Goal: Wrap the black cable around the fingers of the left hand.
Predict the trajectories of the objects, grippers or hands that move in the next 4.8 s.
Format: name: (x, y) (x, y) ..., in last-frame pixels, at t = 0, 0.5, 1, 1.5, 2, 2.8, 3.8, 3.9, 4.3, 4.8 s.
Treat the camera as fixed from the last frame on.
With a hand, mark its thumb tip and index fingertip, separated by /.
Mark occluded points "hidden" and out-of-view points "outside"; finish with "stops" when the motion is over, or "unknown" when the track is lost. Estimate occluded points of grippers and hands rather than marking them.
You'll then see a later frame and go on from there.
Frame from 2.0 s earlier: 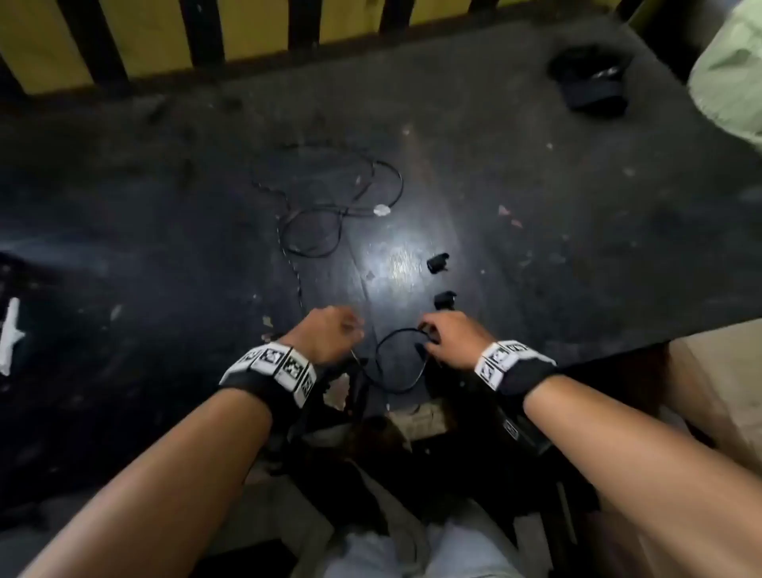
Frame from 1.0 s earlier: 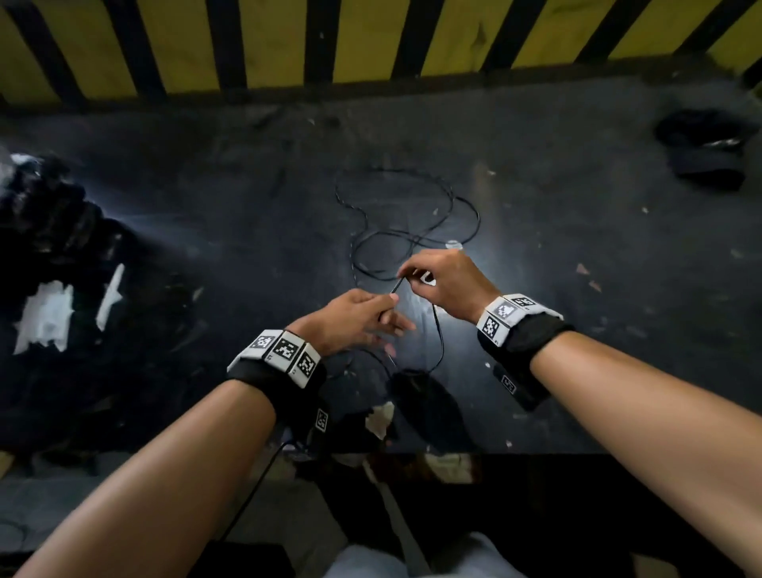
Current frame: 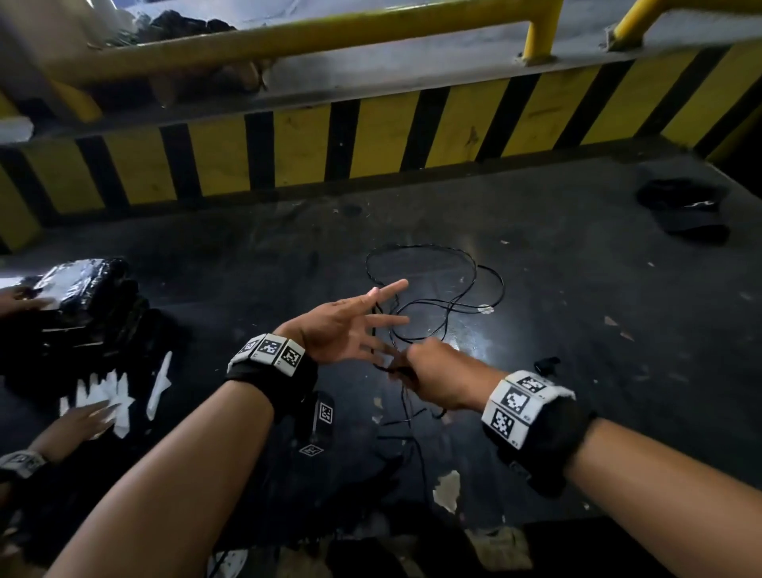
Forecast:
black cable: (417, 322) (415, 329) (417, 329) (414, 312) (413, 311) (410, 327) (403, 309) (404, 312) (408, 348) (412, 345)
left hand: (380, 293)/(403, 286) (395, 316)/(419, 313) (398, 312)/(436, 316) (378, 272)/(418, 260) (356, 274)/(380, 265) (390, 312)/(423, 314) (349, 259)/(376, 249) (356, 273)/(379, 268) (388, 320)/(402, 328) (383, 326)/(411, 329)
right hand: (396, 372)/(397, 375) (394, 286)/(399, 284) (383, 270)/(390, 260) (394, 343)/(386, 354) (383, 368)/(390, 372) (384, 275)/(389, 265) (378, 359)/(396, 387) (383, 360)/(405, 383) (400, 319)/(393, 325) (379, 279)/(381, 272)

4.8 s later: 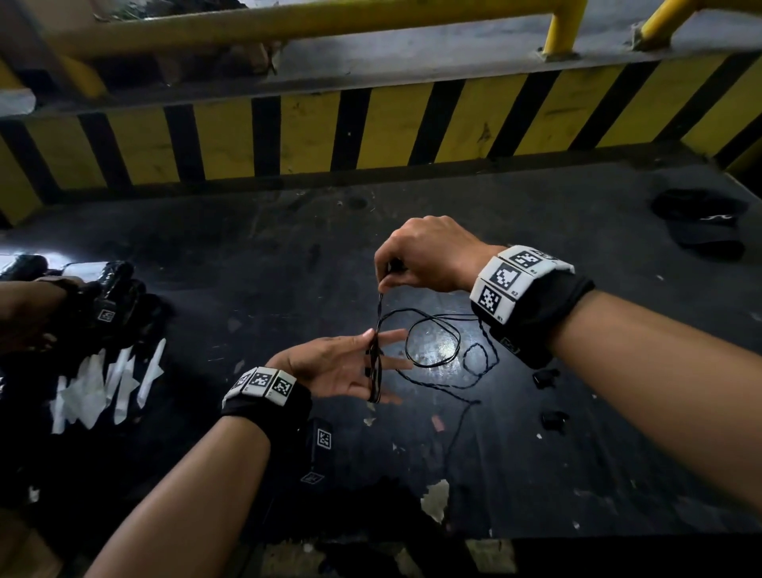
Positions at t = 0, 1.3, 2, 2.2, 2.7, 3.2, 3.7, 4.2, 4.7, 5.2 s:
black cable: (407, 355) (354, 334) (392, 346) (393, 343) (397, 321) (379, 317) (380, 363) (387, 376) (372, 358) (364, 328)
left hand: (378, 333)/(408, 337) (349, 285)/(370, 283) (377, 312)/(412, 317) (381, 300)/(417, 304) (390, 268)/(430, 263) (355, 260)/(385, 251) (369, 319)/(381, 320) (379, 346)/(406, 350) (362, 315)/(405, 311) (345, 282)/(377, 269)
right hand: (377, 285)/(380, 278) (372, 356)/(372, 358) (367, 291)/(368, 281) (378, 281)/(373, 277) (398, 321)/(393, 329) (376, 358)/(390, 380) (395, 349)/(407, 361) (379, 307)/(375, 303) (389, 331)/(377, 331) (371, 392)/(367, 398)

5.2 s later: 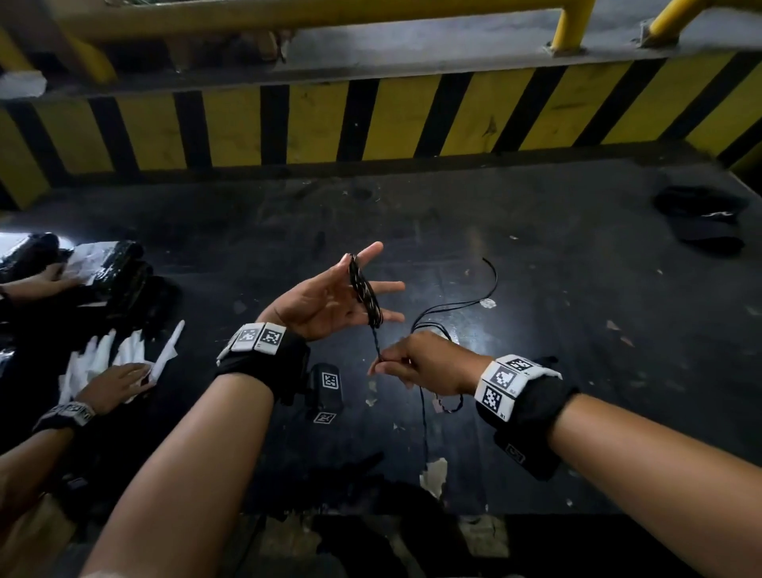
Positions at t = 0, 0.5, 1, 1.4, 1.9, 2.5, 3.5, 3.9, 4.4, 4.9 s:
black cable: (370, 304) (374, 347) (378, 346) (371, 341) (371, 297) (361, 327) (378, 336) (368, 288) (366, 314) (380, 341)
left hand: (354, 258)/(384, 248) (381, 314)/(394, 316) (380, 313)/(401, 314) (365, 296)/(399, 298) (358, 253)/(393, 248) (361, 289)/(377, 290) (375, 296)/(416, 300) (357, 250)/(391, 247) (372, 278)/(389, 283) (392, 309)/(410, 316)
right hand: (376, 365)/(371, 373) (394, 331)/(390, 327) (373, 265)/(372, 263) (369, 279)/(366, 278) (374, 353)/(365, 358) (381, 333)/(378, 331) (394, 306)/(384, 310) (382, 369)/(376, 372) (385, 336)/(376, 339) (400, 248)/(382, 254)

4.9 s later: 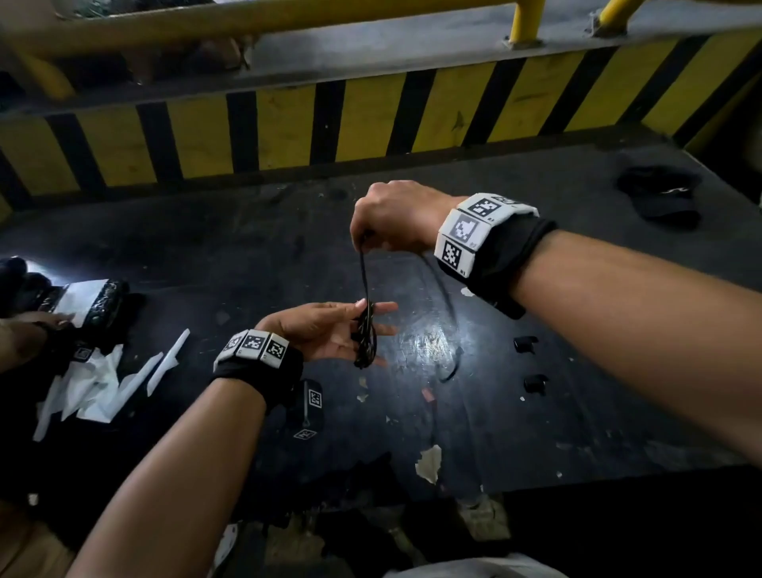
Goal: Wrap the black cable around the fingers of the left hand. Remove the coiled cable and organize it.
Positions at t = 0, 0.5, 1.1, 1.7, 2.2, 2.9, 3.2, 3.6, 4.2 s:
black cable: (364, 334) (366, 322) (355, 275) (365, 334) (371, 344) (348, 291) (343, 304) (356, 331) (359, 343)
left hand: (373, 302)/(392, 308) (362, 282)/(399, 287) (345, 237)/(375, 234) (373, 302)/(392, 307) (369, 303)/(403, 308) (341, 252)/(369, 251) (337, 267)/(359, 268) (360, 298)/(374, 303) (365, 310)/(359, 325)
right hand: (376, 242)/(360, 249) (389, 276)/(379, 275) (386, 365)/(383, 370) (378, 261)/(368, 272) (375, 268)/(365, 270) (372, 368)/(373, 370) (372, 353)/(369, 356) (378, 289)/(381, 301) (380, 314)/(380, 308)

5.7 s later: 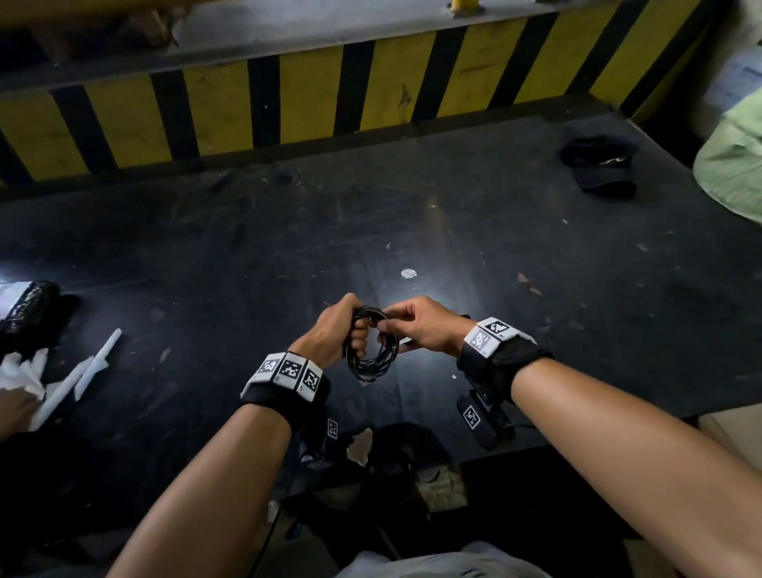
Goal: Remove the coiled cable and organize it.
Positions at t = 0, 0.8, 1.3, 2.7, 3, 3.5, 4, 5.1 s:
black cable: (371, 343) (436, 347) (451, 369) (449, 356) (444, 365) (447, 373) (450, 382) (444, 387)
left hand: (362, 309)/(357, 323) (420, 326)/(414, 338) (436, 355)/(432, 360) (403, 365)/(401, 351) (410, 339)/(411, 346) (431, 361)/(438, 371) (434, 361)/(444, 371) (436, 356)/(434, 377)
right hand: (378, 325)/(372, 322) (433, 329)/(437, 330) (452, 349)/(463, 354) (457, 340)/(464, 345) (451, 347)/(461, 353) (449, 355)/(458, 359) (454, 369)/(451, 356) (488, 351)/(483, 353)

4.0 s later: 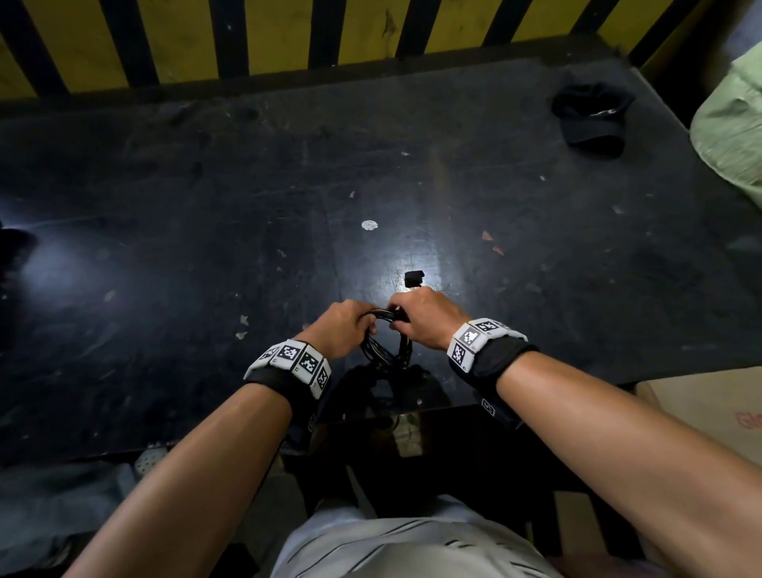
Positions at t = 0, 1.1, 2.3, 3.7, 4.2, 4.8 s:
black cable: (386, 337) (383, 342) (369, 347) (374, 363) (376, 371) (381, 364)
small black cable strap: hidden (415, 318) (384, 311) (377, 344) (377, 350) (386, 342)
left hand: (371, 315)/(379, 326) (377, 311)/(374, 332) (362, 315)/(358, 334) (368, 327)/(366, 346) (369, 332)/(369, 345) (376, 336)/(367, 336)
right hand: (391, 324)/(391, 311) (434, 309)/(430, 310) (383, 317)/(379, 306) (386, 319)/(382, 325) (383, 351)/(384, 333) (391, 360)/(385, 343)

